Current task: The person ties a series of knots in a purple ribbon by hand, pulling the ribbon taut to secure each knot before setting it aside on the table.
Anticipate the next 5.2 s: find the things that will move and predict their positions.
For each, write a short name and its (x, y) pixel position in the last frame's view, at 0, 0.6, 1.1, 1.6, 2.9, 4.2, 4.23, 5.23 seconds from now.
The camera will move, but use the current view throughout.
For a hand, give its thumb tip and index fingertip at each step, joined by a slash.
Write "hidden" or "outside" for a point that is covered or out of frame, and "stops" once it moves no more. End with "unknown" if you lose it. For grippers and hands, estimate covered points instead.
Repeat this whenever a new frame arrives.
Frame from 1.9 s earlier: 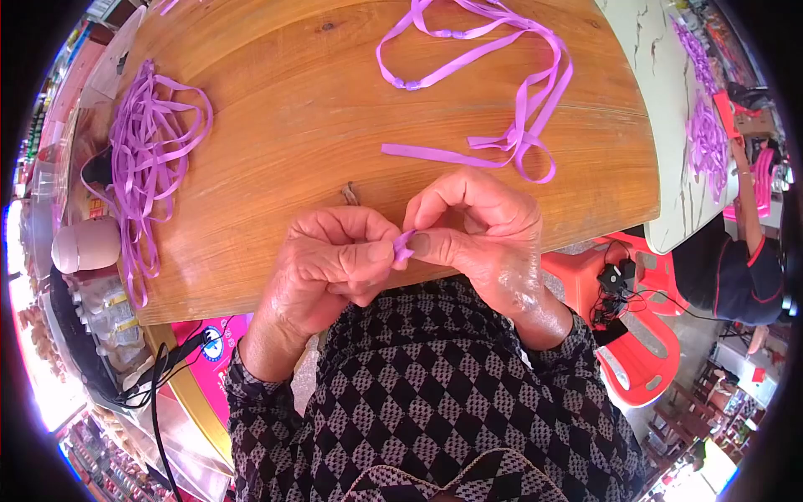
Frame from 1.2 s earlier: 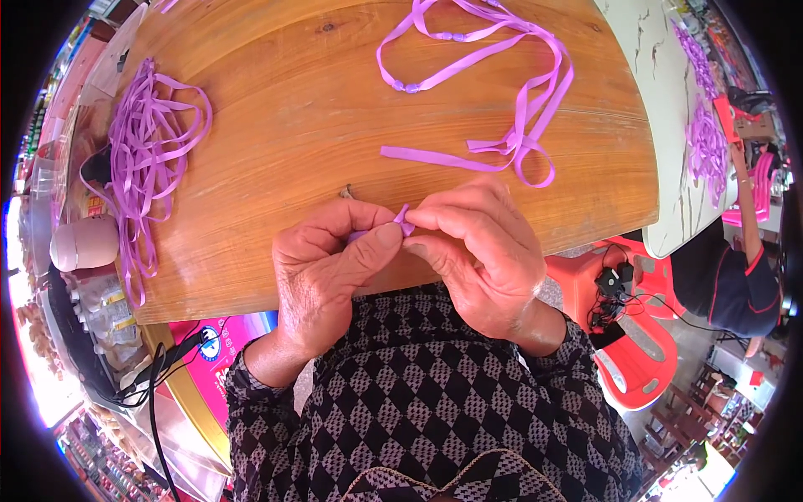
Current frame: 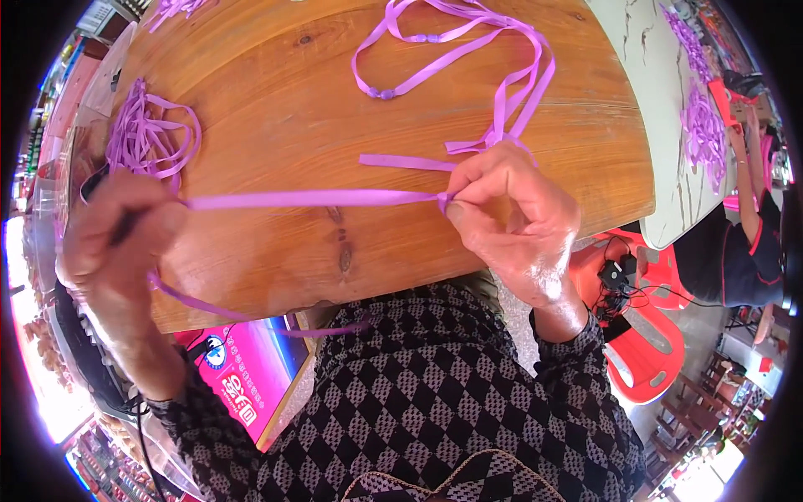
purple ribbon with clasp: (238, 201) (266, 102) (243, 168) (235, 189) (234, 202) (218, 215) (218, 215) (217, 201)
left hand: (178, 210)/(175, 190) (342, 174)/(366, 116) (390, 227)/(395, 218) (396, 230)/(398, 222) (397, 236)/(398, 248) (390, 250)/(387, 247) (389, 251)/(386, 248) (392, 270)/(383, 264)
right hand: (465, 208)/(471, 208) (437, 205)/(443, 205) (432, 214)/(433, 216) (426, 221)/(432, 211) (406, 258)/(411, 230) (405, 252)/(405, 230) (403, 255)/(403, 234) (421, 257)/(410, 231)

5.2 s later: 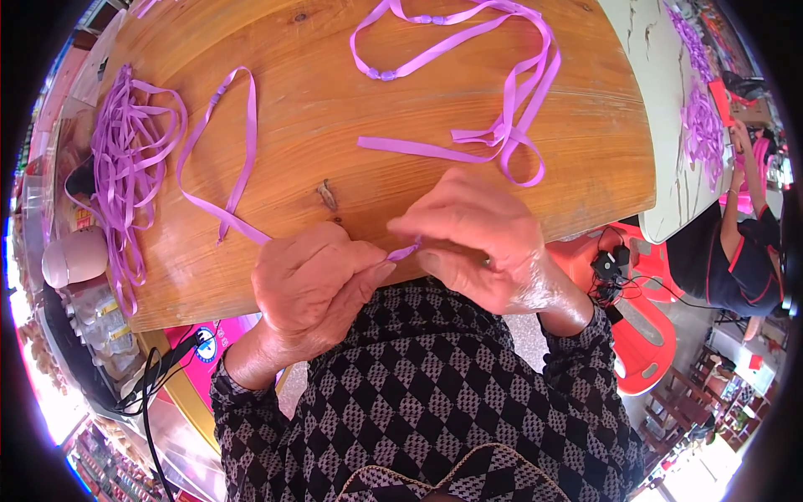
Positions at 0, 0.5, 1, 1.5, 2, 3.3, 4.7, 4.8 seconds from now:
purple ribbon with clasp: (194, 198) (199, 191) (198, 198) (327, 167) (370, 194) (390, 189) (383, 143) (393, 146)
left hand: (387, 266)/(377, 260) (394, 298)/(385, 294) (399, 282)/(394, 274) (231, 205)/(230, 197) (333, 233)/(337, 196) (218, 250)/(221, 246) (109, 240)/(114, 233) (117, 238)/(120, 214)
right hand: (418, 251)/(405, 224) (442, 294)/(427, 260) (460, 258)/(448, 242) (617, 141)/(616, 122) (432, 210)/(426, 165) (584, 151)/(589, 140) (673, 131)/(665, 123) (668, 131)/(660, 118)

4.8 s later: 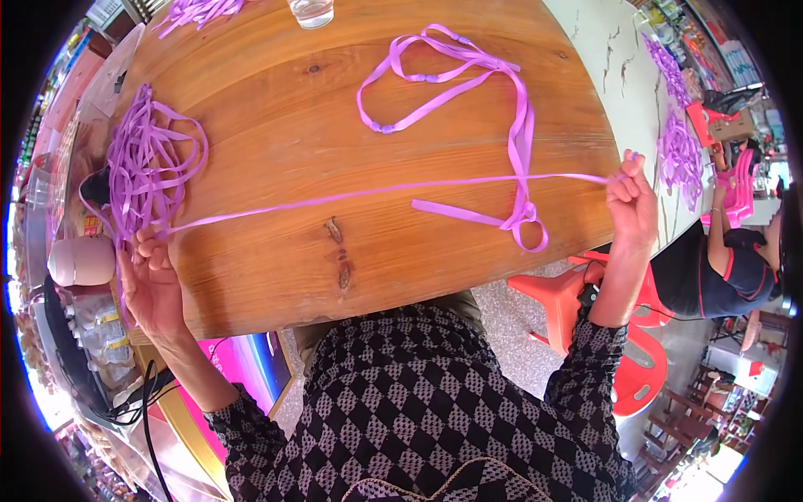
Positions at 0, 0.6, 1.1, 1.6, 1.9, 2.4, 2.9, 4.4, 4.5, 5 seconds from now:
purple ribbon with clasp: (391, 190) (412, 192) (405, 177) (363, 209) (368, 234) (387, 210) (352, 196) (333, 181) stops
left hand: (130, 250)/(134, 228) (135, 259)/(144, 236) (111, 259)/(116, 243) (113, 251)/(115, 243) (110, 263)/(109, 260) (319, 260)/(320, 253) (379, 285)/(380, 274) (382, 284)/(376, 274) stops
right hand: (638, 161)/(630, 150) (622, 167)/(619, 153) (627, 158)/(622, 153) (615, 155)/(617, 159) (610, 155)/(606, 165) (466, 255)/(468, 240) (412, 284)/(415, 282) (390, 280)/(406, 273) stops

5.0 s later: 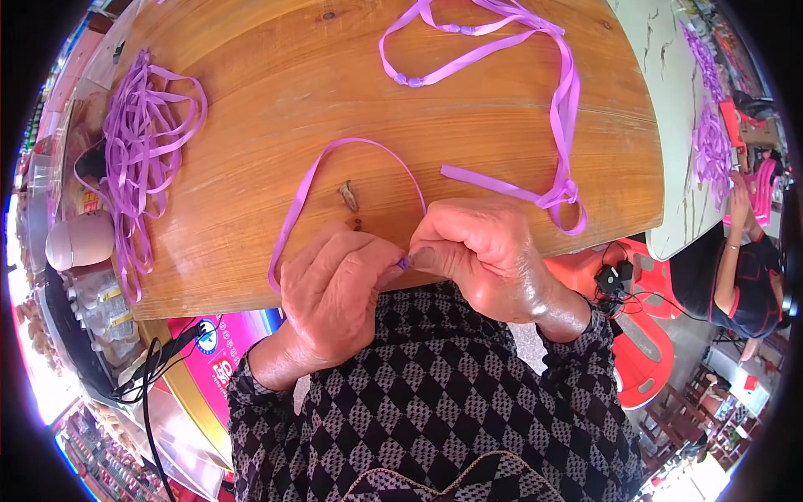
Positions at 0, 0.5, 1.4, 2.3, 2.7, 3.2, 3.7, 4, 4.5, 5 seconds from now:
purple ribbon with clasp: (350, 139) (344, 134) (335, 125) (313, 131) (311, 129) (311, 128) (309, 131) (275, 152) (95, 90) hidden
left hand: (397, 263)/(390, 253) (403, 259)/(394, 252) (384, 263)/(374, 236) (398, 284)/(389, 261) (386, 262)/(386, 256) (400, 266)/(391, 256) (383, 247)/(380, 236) (376, 262)/(370, 236) (79, 93)/(79, 87) (347, 157)/(350, 113)
right hand: (410, 256)/(429, 255) (414, 255)/(424, 255) (398, 240)/(408, 242) (399, 279)/(410, 271) (403, 273)/(407, 265) (405, 270)/(413, 272) (396, 238)/(402, 261) (383, 248)/(378, 255) (578, 175)/(573, 152) (564, 201)/(566, 165)

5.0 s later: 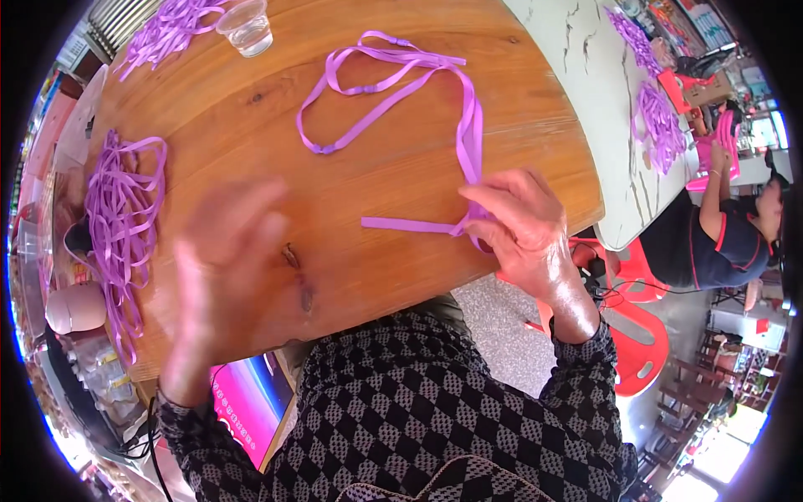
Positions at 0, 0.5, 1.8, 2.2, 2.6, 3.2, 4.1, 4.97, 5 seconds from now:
purple ribbon with clasp: (472, 176) (423, 181) (188, 325) (120, 339) (241, 212) (322, 229) (374, 261) (356, 283) (354, 281)
looped bunch of purple ribbon: (380, 109) (385, 104) (429, 138) (407, 65) (376, 52) (395, 81) stops
left hand: (278, 226)/(274, 190) (297, 246)/(301, 238) (54, 274)/(64, 260) unknown
right hand: (480, 222)/(470, 190) (490, 152)/(479, 133) (418, 90)/(420, 82) outside (363, 6)/(350, 4) (369, 256)/(332, 212) (405, 219)/(401, 201) (373, 267)/(367, 256) (371, 268)/(364, 257)

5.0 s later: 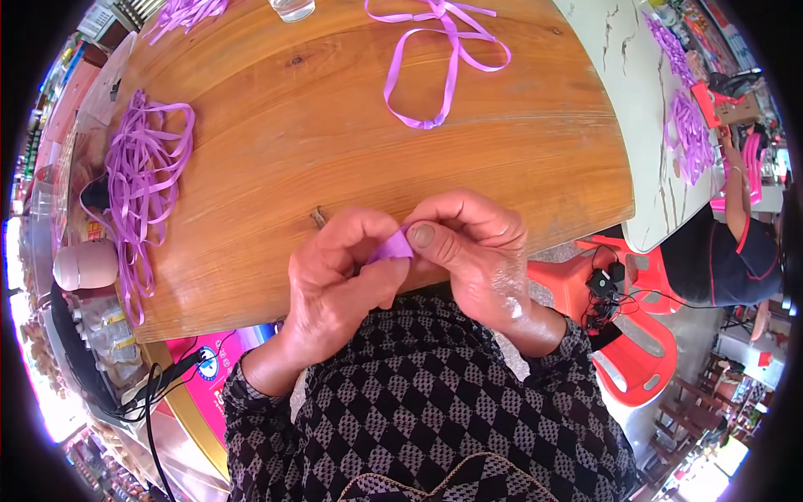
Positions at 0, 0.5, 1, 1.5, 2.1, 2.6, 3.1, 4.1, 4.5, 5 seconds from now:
purple ribbon with clasp: (394, 246) (385, 258) (391, 243) (401, 242) (384, 249) (396, 268) (419, 253) (436, 250) (434, 247) (422, 247)
left hand: (406, 265)/(402, 248) (386, 263)/(378, 243) (383, 234)/(385, 247) (380, 230)/(401, 242) (326, 216)/(341, 209) (390, 264)/(383, 228) (413, 253)/(413, 251) (426, 246)/(426, 245) (423, 239)/(423, 248) (423, 252)/(422, 254)
right hand: (412, 235)/(406, 224) (404, 241)/(398, 230) (405, 258)/(413, 220) (415, 255)/(424, 237) (421, 255)/(437, 247) (436, 262)/(441, 257) (446, 248)/(447, 240) (440, 255)/(449, 230) (434, 264)/(438, 226) (439, 248)/(447, 236)

